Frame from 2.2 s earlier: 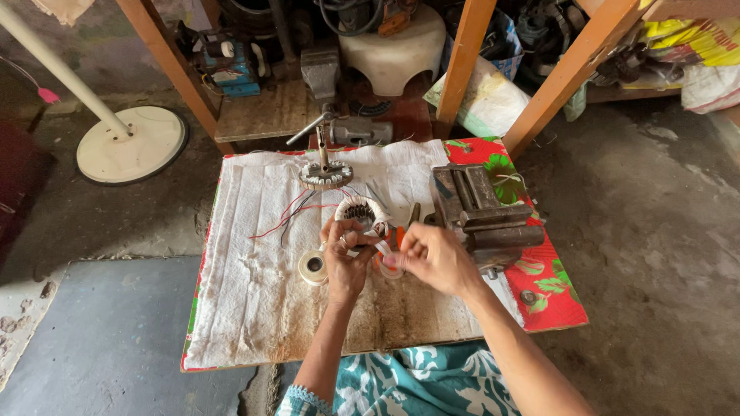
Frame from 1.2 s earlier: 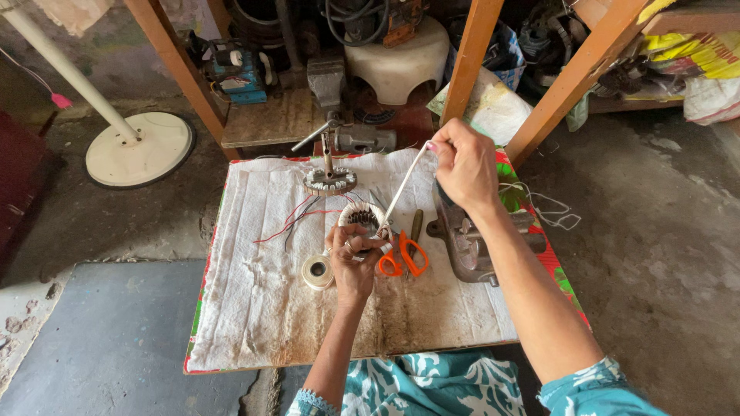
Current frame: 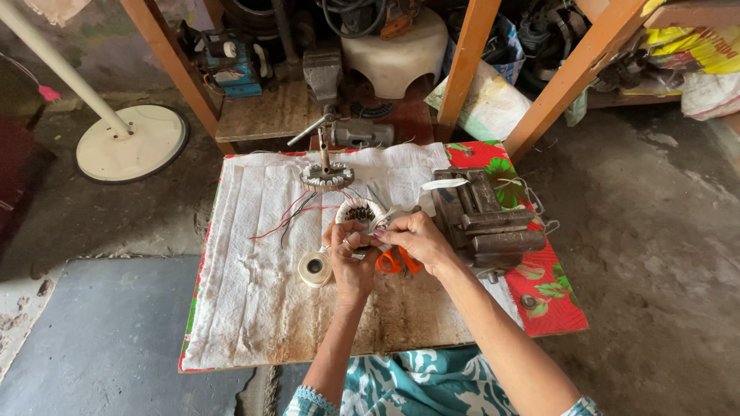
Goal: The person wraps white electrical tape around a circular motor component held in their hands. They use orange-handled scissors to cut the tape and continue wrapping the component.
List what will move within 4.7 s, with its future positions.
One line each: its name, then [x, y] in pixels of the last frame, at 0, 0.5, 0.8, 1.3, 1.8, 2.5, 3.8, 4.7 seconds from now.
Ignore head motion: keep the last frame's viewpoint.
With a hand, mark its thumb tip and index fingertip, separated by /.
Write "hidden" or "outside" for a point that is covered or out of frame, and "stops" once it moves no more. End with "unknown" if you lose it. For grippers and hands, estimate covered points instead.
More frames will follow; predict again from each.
strip of white tape: [414, 208] [415, 208] [414, 207] [409, 209] [402, 207] [400, 197] [384, 191] [355, 198]
left hand: [379, 251]/[376, 243] [379, 248]/[369, 231] [367, 259]/[364, 235] [369, 247]/[368, 239] [372, 254]/[365, 239] [372, 252]/[361, 241] [370, 215]/[359, 211] [351, 187]/[349, 191]
right hand: [379, 236]/[382, 242] [383, 235]/[385, 239] [375, 246]/[376, 253] [376, 255]/[377, 259] [385, 218]/[384, 217] [369, 232]/[374, 226] [363, 187]/[367, 182] [361, 214]/[371, 207]

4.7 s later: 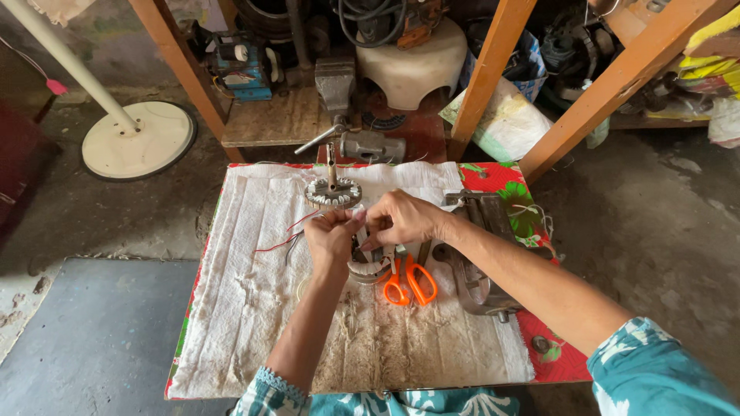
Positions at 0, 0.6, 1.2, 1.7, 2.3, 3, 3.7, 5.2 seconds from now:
strip of white tape: [365, 225] [363, 230] [370, 222] [376, 225] [379, 225] [379, 232] [381, 232] [425, 256]
left hand: [362, 213]/[360, 216] [363, 208]/[359, 208] [410, 293]/[348, 211] [397, 268]/[360, 216] [390, 271]/[363, 218] [377, 297]/[362, 247] [377, 272]/[376, 262] [367, 254]/[371, 248]
right hand: [371, 244]/[383, 237] [365, 246]/[361, 237] [359, 224]/[361, 232] [362, 213]/[370, 233] [364, 208]/[375, 229] [360, 213]/[372, 234] [361, 211]/[372, 232] [449, 276]/[443, 279]

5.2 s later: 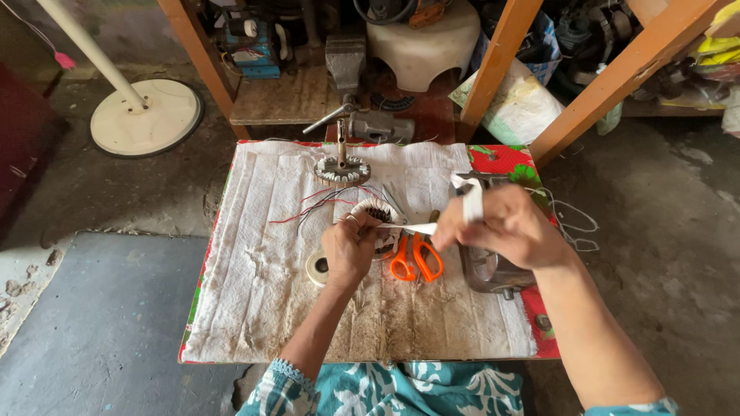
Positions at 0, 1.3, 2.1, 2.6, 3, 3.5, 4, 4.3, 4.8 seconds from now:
strip of white tape: [432, 228] [415, 289] [420, 248] [457, 237] [434, 253] [428, 275] [455, 281] [459, 263] [413, 265]
right hand: [458, 242]/[452, 245] [406, 252]/[396, 251] [409, 233]/[399, 240] [468, 249]/[460, 250] [485, 268]/[465, 290] [459, 338]/[446, 325] [507, 354]/[477, 334] [491, 340]/[486, 310] [434, 292]/[432, 290]

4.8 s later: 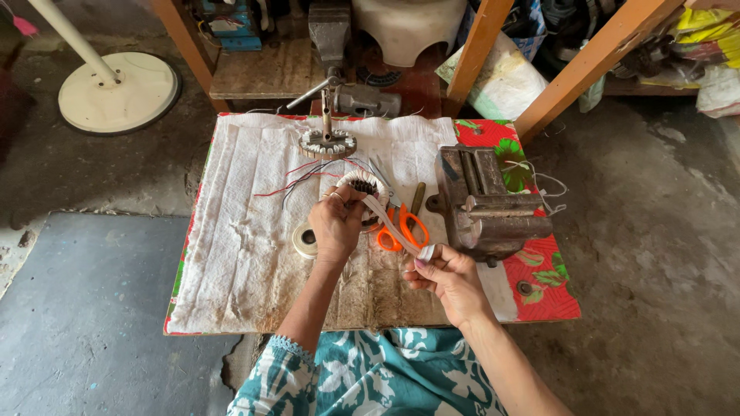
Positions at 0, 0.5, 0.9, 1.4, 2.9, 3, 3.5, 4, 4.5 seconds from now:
strip of white tape: [400, 236] [405, 237] [400, 235] [399, 229] [385, 189] [385, 189] [384, 194] [376, 203] [374, 216]
left hand: [362, 203]/[361, 196] [361, 203]/[360, 197] [364, 202]/[359, 197] [363, 199]/[363, 194] [363, 176]/[360, 170] [362, 176]/[361, 169] [360, 183]/[364, 174] [361, 199]/[363, 192] [366, 221]/[363, 216]
right hand: [420, 261]/[418, 260] [430, 277]/[429, 270] [419, 277]/[419, 267] [406, 284]/[408, 281] [393, 220]/[396, 220] [391, 219]/[395, 220] [396, 229]/[388, 226] [377, 227]/[380, 230] [369, 227]/[386, 222]

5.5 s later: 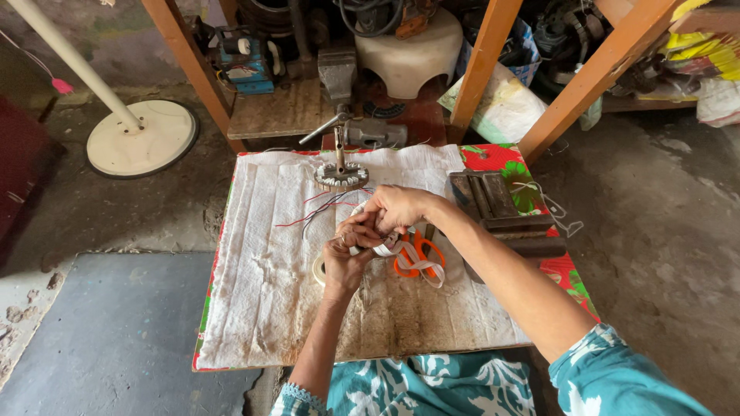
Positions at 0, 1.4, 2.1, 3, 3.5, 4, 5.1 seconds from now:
strip of white tape: [419, 265] [386, 243] [385, 243] [385, 247] [417, 263] [416, 260] [412, 183]
right hand: [381, 234]/[365, 233] [388, 258]/[395, 255] [382, 250]/[395, 250] [395, 262]/[400, 255] [378, 220]/[377, 227] [375, 216]/[376, 233] [441, 129]/[442, 128]

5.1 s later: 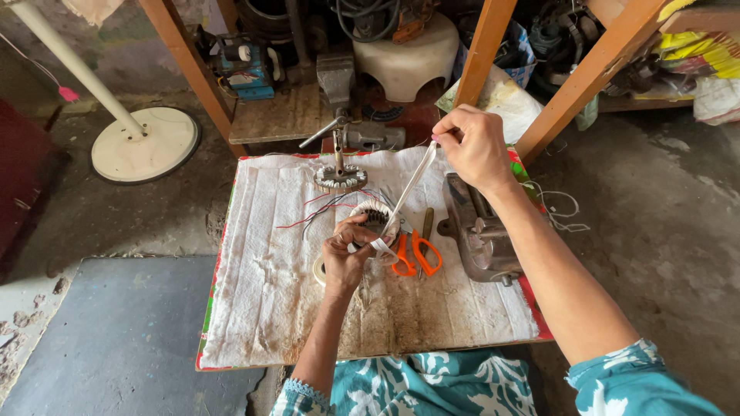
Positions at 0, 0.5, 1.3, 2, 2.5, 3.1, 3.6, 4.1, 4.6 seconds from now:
strip of white tape: [410, 185] [404, 247] [388, 250] [387, 254] [387, 233] [383, 197] [386, 188] [389, 181] [390, 181]
right hand: [438, 131]/[439, 130] [435, 178]/[443, 173] [392, 258]/[389, 252] [395, 259]/[401, 262] [388, 219]/[390, 216] [390, 158]/[393, 155] [393, 144]/[394, 142] [399, 135]/[401, 134] [397, 133]/[403, 134]

